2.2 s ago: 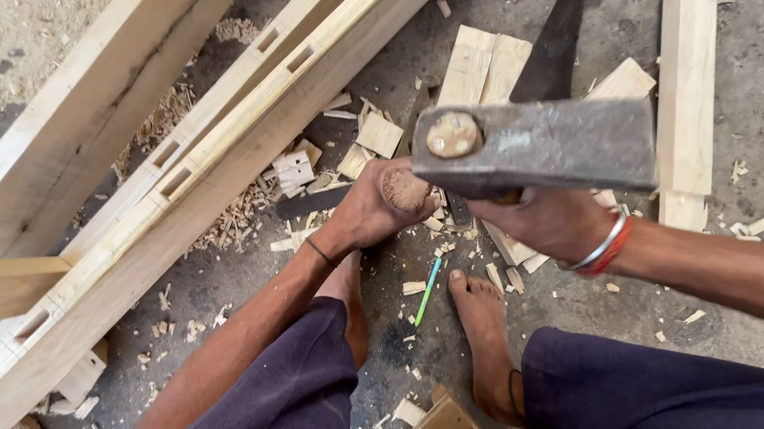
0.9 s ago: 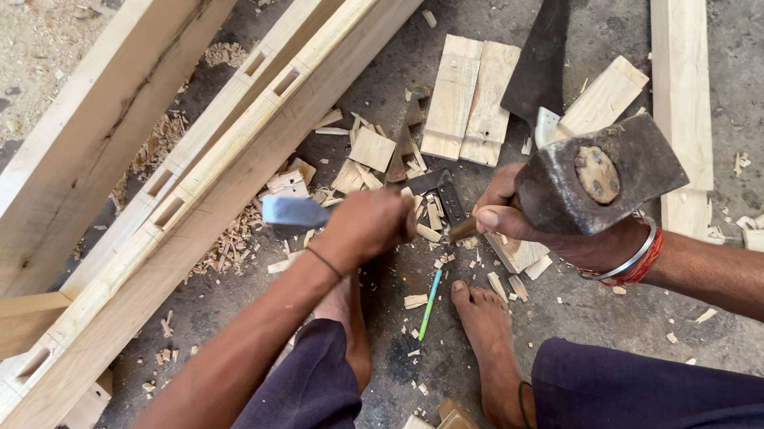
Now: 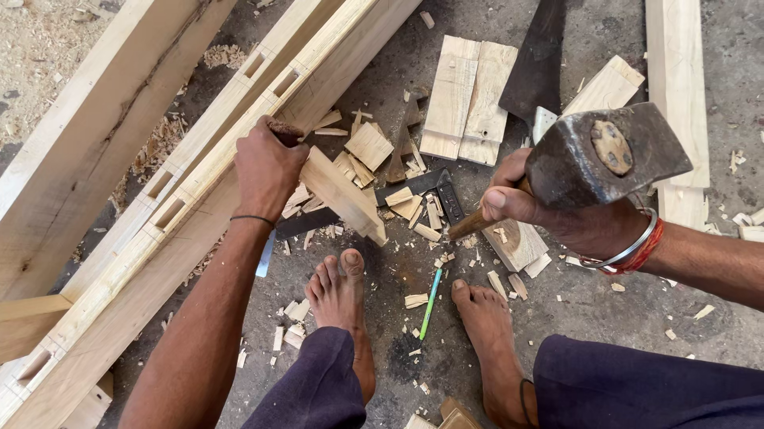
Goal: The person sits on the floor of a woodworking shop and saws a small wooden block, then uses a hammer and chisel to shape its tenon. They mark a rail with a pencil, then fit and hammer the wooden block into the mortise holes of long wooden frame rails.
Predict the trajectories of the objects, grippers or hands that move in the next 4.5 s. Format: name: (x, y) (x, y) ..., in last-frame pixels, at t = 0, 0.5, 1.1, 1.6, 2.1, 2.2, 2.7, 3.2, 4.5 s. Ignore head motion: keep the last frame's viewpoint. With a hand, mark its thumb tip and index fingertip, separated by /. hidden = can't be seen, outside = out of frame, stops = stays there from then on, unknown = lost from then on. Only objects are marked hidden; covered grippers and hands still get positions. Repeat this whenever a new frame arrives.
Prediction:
iron-headed hammer with wooden handle: (585, 167) (590, 162) (592, 158) (591, 171) (598, 168) (597, 167) (594, 162) (526, 94) (518, 175)
wooden-handled chisel: (272, 191) (234, 278) (241, 305) (405, 154) (411, 169) (411, 169) (415, 190) (406, 193) (425, 200)
small wooden block with tenons: (343, 194) (336, 222) (338, 244) (303, 256) stops
left hand: (297, 145)/(282, 136) (277, 215)/(276, 212) (287, 245)/(283, 240) (450, 165)/(434, 166) (446, 190)/(435, 182) (446, 189)/(434, 184) (449, 207)/(438, 196) (441, 210)/(433, 199) (469, 223)/(469, 194)
right hand: (491, 203)/(495, 209) (497, 199)/(496, 207) (493, 199)/(497, 203) (497, 217)/(503, 215) (503, 215)/(511, 217) (503, 216)/(512, 217) (495, 213)/(502, 225) (467, 180)/(475, 155) (495, 223)/(484, 179)

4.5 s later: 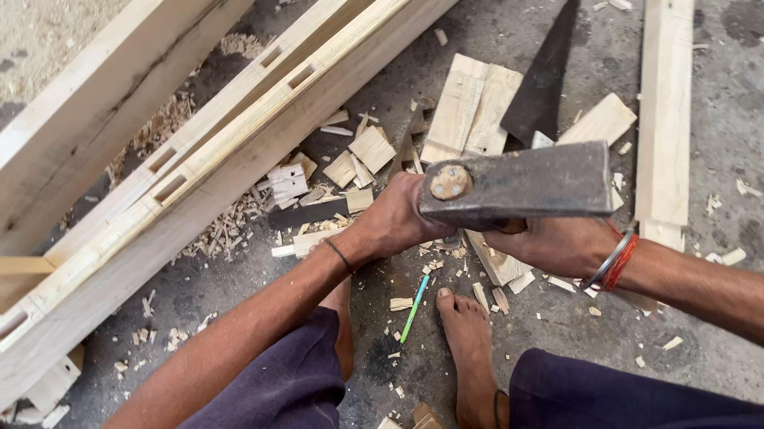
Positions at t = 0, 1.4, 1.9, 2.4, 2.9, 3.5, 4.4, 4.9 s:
iron-headed hammer with wooden handle: (513, 191) (550, 151) (594, 152) (472, 181) (606, 166) (582, 204) (582, 190) (585, 186)
wooden-handled chisel: (423, 205) (419, 183) (418, 190) (392, 194) (389, 173) (314, 225) (315, 239) (341, 207)
small wooden block with tenons: (310, 243) (310, 243) (310, 243) (310, 243) (310, 243) (364, 247) (360, 252) (331, 239)
left hand: (462, 231)/(465, 203) (454, 202)/(442, 197) (450, 209)/(445, 197) (428, 219)/(432, 195) (433, 178)/(416, 178) (365, 251)/(358, 238) (369, 261)/(366, 243) (356, 230)/(347, 226)
right hand: (487, 234)/(480, 191) (495, 211)/(500, 203) (475, 208)/(479, 186) (470, 221)/(467, 213) (492, 192)/(509, 215) (487, 214)/(496, 232) (485, 208)/(492, 226) (485, 203)/(491, 220)

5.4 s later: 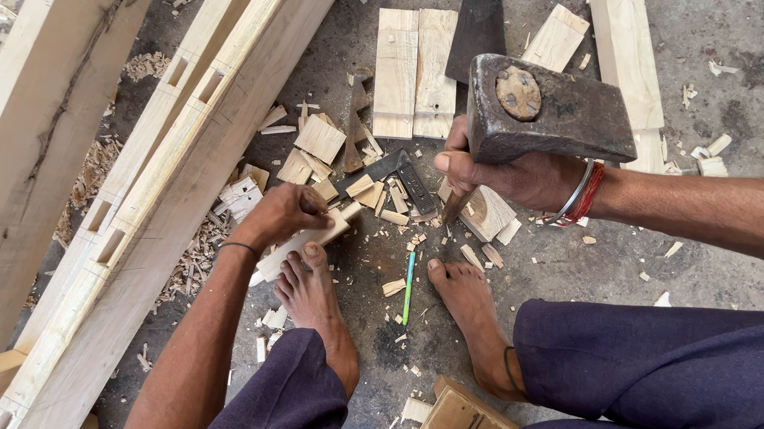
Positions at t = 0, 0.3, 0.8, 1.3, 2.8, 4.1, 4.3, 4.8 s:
iron-headed hammer with wooden handle: (537, 117) (540, 119) (538, 119) (540, 113) (535, 116) (465, 98) (489, 86) (439, 126)
wooden-handled chisel: (306, 204) (310, 205) (352, 152) (345, 153) (346, 157) (349, 155) (362, 155) (367, 171)
small wooden block with tenons: (306, 243) (307, 242) (270, 254) stops
left hand: (331, 226)/(319, 224) (333, 226)/(326, 219) (398, 166)/(382, 161) (390, 175)/(376, 167) (389, 179)/(376, 166) (387, 171)/(382, 157) (398, 171)/(389, 159) (404, 182)/(404, 153)
right hand: (442, 165)/(453, 180) (441, 165)/(456, 181) (447, 166)/(461, 181) (453, 164)/(467, 182) (452, 176)/(469, 188) (433, 173)/(439, 149) (455, 166)/(463, 155) (444, 188)/(438, 148)

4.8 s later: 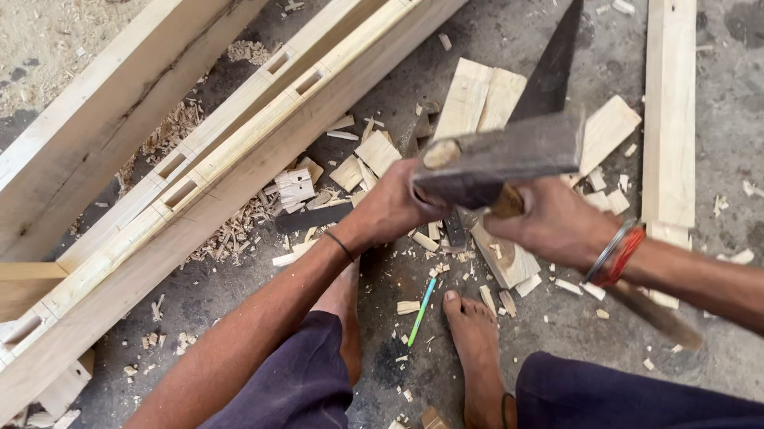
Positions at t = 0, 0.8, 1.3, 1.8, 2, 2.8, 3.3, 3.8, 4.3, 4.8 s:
iron-headed hammer with wooden handle: (495, 169) (544, 147) (554, 142) (549, 144) (550, 147) (547, 141) (475, 161) (470, 160) (497, 190) (528, 251)
wooden-handled chisel: (420, 191) (413, 159) (412, 163) (412, 166) (413, 170) (417, 176) (408, 186) (402, 197) (370, 154) (309, 137)
left hand: (452, 209)/(458, 185) (448, 184)/(436, 179) (448, 186)/(434, 180) (448, 188)/(434, 180) (448, 192)/(432, 183) (445, 201)/(440, 180) (437, 212)/(442, 178) (430, 216)/(427, 186) (410, 163)/(397, 157) (350, 127)/(341, 136)
right hand: (487, 225)/(488, 189) (498, 208)/(505, 197) (495, 202)/(526, 223) (495, 207)/(527, 227) (493, 208)/(527, 226) (475, 191)/(487, 197) (449, 217)/(449, 169) (470, 223)/(464, 183) (480, 234)/(497, 226) (514, 262)/(537, 274)

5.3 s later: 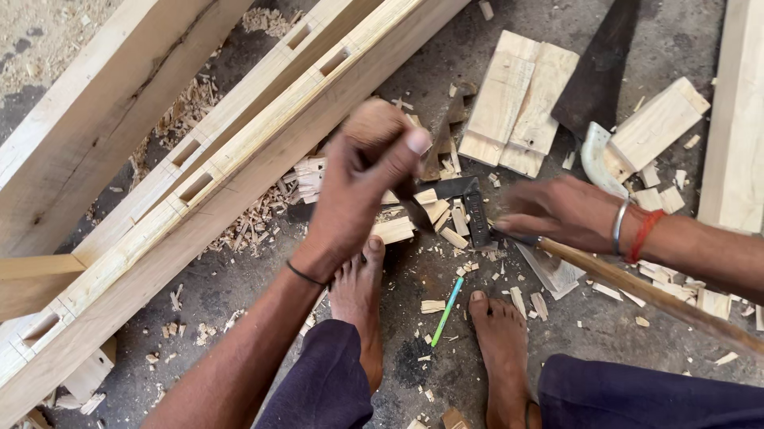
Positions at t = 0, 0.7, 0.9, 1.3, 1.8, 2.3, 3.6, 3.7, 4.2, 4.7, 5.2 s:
wooden-handled chisel: (388, 161) (468, 197) (478, 210) (471, 217) (367, 182) stops
small wooden block with tenons: (382, 231) (387, 210) (375, 172) (366, 145) (391, 158) hidden outside outside (3, 46) outside outside
green and blue pencil: (446, 311) (446, 311) (446, 311) (446, 311) (446, 311) (446, 311) hidden hidden (376, 181) (166, 101) (171, 110)
left hand: (417, 140)/(410, 137) (389, 219)/(383, 201) (365, 164)/(365, 147) (331, 122)/(342, 123) (334, 142)/(320, 86) unknown
right hand: (507, 230)/(505, 210) (491, 229)/(489, 236) (505, 244)/(510, 258) (474, 216)/(478, 228) (478, 215)/(467, 221) (436, 302)/(412, 252) (390, 159)/(390, 152) (405, 171)/(406, 162) (393, 142)/(391, 123) (255, 122)/(229, 129) (242, 154)/(238, 143)

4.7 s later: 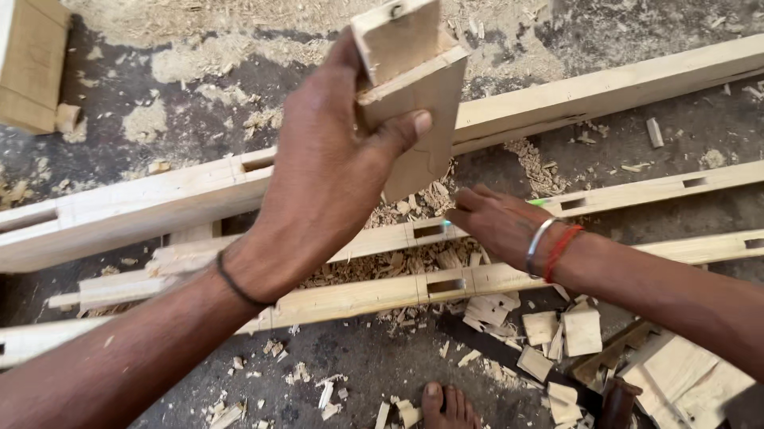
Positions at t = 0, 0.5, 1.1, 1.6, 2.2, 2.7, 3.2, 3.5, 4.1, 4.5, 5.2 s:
small wooden block with tenons: (413, 101) (413, 117) (411, 121) (409, 126) (401, 131) (384, 124) (390, 143) (391, 142) (390, 147) (474, 179) outside
green and blue pencil: (489, 212) (476, 213) hidden hidden hidden (453, 229) (512, 196) (522, 195) (525, 200) (646, 239) hidden
left hand: (417, 119)/(389, 60) (416, 129)/(388, 64) (416, 134)/(393, 68) (413, 142)/(386, 77) (407, 146)/(379, 92) (389, 127)/(349, 67) (358, 115)/(343, 128) (358, 115)/(342, 121) (354, 128)/(342, 125) (455, 161)/(443, 144) (721, 352)/(631, 305)
right hand: (476, 228)/(447, 216) (445, 244)/(448, 232) (428, 245)/(438, 248) (430, 247)/(438, 243) (424, 243)/(433, 245) (474, 229)/(478, 236) (513, 210)/(503, 202) (507, 213)/(499, 200) (504, 218)/(498, 203) (610, 261)/(593, 254) outside

